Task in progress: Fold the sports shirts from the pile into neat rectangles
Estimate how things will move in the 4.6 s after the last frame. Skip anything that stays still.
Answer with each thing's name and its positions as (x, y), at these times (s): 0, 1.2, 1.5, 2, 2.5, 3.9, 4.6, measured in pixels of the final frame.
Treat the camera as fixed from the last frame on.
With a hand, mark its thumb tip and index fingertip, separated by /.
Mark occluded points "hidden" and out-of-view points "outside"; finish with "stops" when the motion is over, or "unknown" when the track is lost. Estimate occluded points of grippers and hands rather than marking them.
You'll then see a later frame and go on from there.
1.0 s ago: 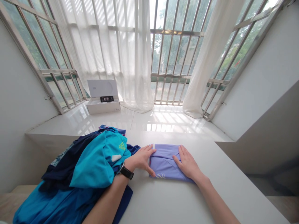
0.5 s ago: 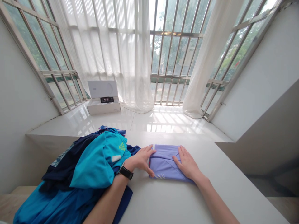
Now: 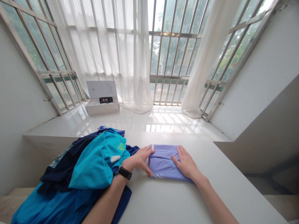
lavender sports shirt: (168, 163) (170, 162) (172, 162) (163, 160) (167, 166) (163, 163) (167, 173)
left hand: (153, 181)/(155, 151) (169, 170)/(166, 154) (170, 173)/(169, 158) (181, 179)/(174, 160) (182, 196)/(178, 176) (172, 188)/(171, 181) (165, 162)/(165, 167)
right hand: (172, 156)/(178, 147) (172, 156)/(178, 147) (175, 156)/(180, 149) (180, 161)/(181, 164) (182, 166)/(187, 171) (174, 170)/(173, 170) (183, 177)/(176, 174)

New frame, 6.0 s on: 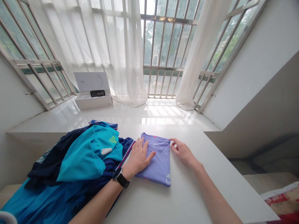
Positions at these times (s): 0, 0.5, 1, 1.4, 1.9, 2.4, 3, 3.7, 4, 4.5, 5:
lavender sports shirt: (156, 159) (154, 159) (153, 157) (152, 155) (151, 155) (152, 154) (151, 155) (151, 156) (150, 154) (152, 155) (152, 152)
left hand: (154, 153)/(148, 142) (157, 160)/(154, 146) (167, 179)/(163, 156) (170, 188)/(170, 169) (171, 185)/(169, 163) (175, 164)/(171, 147) (175, 165)/(172, 147) (174, 166)/(173, 151) (170, 158)/(168, 146) (159, 164)/(160, 152) (163, 178)/(159, 150)
right hand: (171, 146)/(168, 142) (170, 149)/(170, 151) (172, 150)/(173, 152) (172, 148)/(173, 150) (171, 148)/(172, 150) (171, 147)/(170, 149) (171, 145)/(170, 147) (172, 142)/(171, 144) (170, 144)/(168, 143) (165, 146)/(168, 151) (163, 149)/(162, 149)

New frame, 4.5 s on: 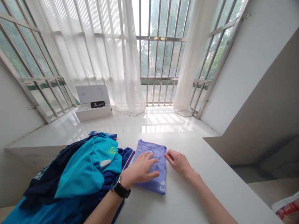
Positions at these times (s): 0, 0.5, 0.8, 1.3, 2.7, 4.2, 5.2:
lavender sports shirt: (151, 165) (153, 162) (151, 162) (167, 157) (195, 144) (197, 145) (197, 145)
turquoise shirt with white characters: (87, 167) (87, 167) (87, 167) (87, 167) (87, 167) (122, 169) (153, 170)
left hand: (160, 175)/(160, 161) (164, 190)/(159, 159) (145, 153)/(151, 151) (144, 153)/(151, 151) (152, 162)/(157, 160) (164, 189)/(166, 192) (161, 159)/(161, 154)
right hand: (165, 155)/(168, 160) (163, 158)/(163, 158) (159, 161)/(157, 157) (165, 167)/(166, 155) (191, 149)/(195, 141) (151, 160)/(144, 166) (166, 142)/(155, 152)

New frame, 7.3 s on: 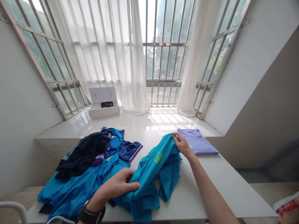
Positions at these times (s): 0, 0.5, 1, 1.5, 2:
turquoise shirt with white characters: (156, 171) (161, 185) (155, 211) (172, 193) (167, 185)
left hand: (143, 187)/(141, 188) (152, 195)/(151, 188) (118, 151)/(125, 142) (135, 207)/(138, 176) (117, 171)/(121, 166)
right hand: (171, 135)/(170, 136) (164, 168)/(163, 161) (209, 147)/(199, 135) (196, 134)/(195, 129) (213, 133)/(214, 129)

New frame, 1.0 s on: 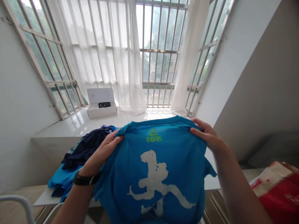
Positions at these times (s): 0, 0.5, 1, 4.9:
turquoise shirt with white characters: (154, 174) (166, 169) (163, 162) (150, 159)
left hand: (125, 136)/(129, 132) (137, 184)/(139, 162) (122, 155)/(125, 153) (128, 170)/(135, 162)
right hand: (191, 130)/(185, 124) (184, 124)/(184, 121) (195, 123)/(197, 121) (188, 175)/(187, 172)

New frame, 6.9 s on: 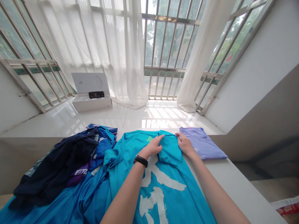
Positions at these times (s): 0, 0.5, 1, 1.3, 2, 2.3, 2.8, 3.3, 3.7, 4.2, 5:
left hand: (161, 147)/(165, 136) (161, 149)/(162, 135) (159, 142)/(160, 137) (156, 145)/(159, 139) (159, 142)/(158, 134) (161, 144)/(158, 134) (161, 146)/(159, 134) (161, 147)/(159, 135) stops
right hand: (178, 138)/(174, 136) (179, 135)/(177, 133) (178, 137)/(176, 134) (178, 138)/(175, 135) (176, 134)/(176, 133) (176, 132)/(175, 132) (174, 134)/(174, 134) (177, 134)/(175, 133) (177, 135)/(174, 135) (178, 134)/(175, 134) (177, 137)/(174, 135)

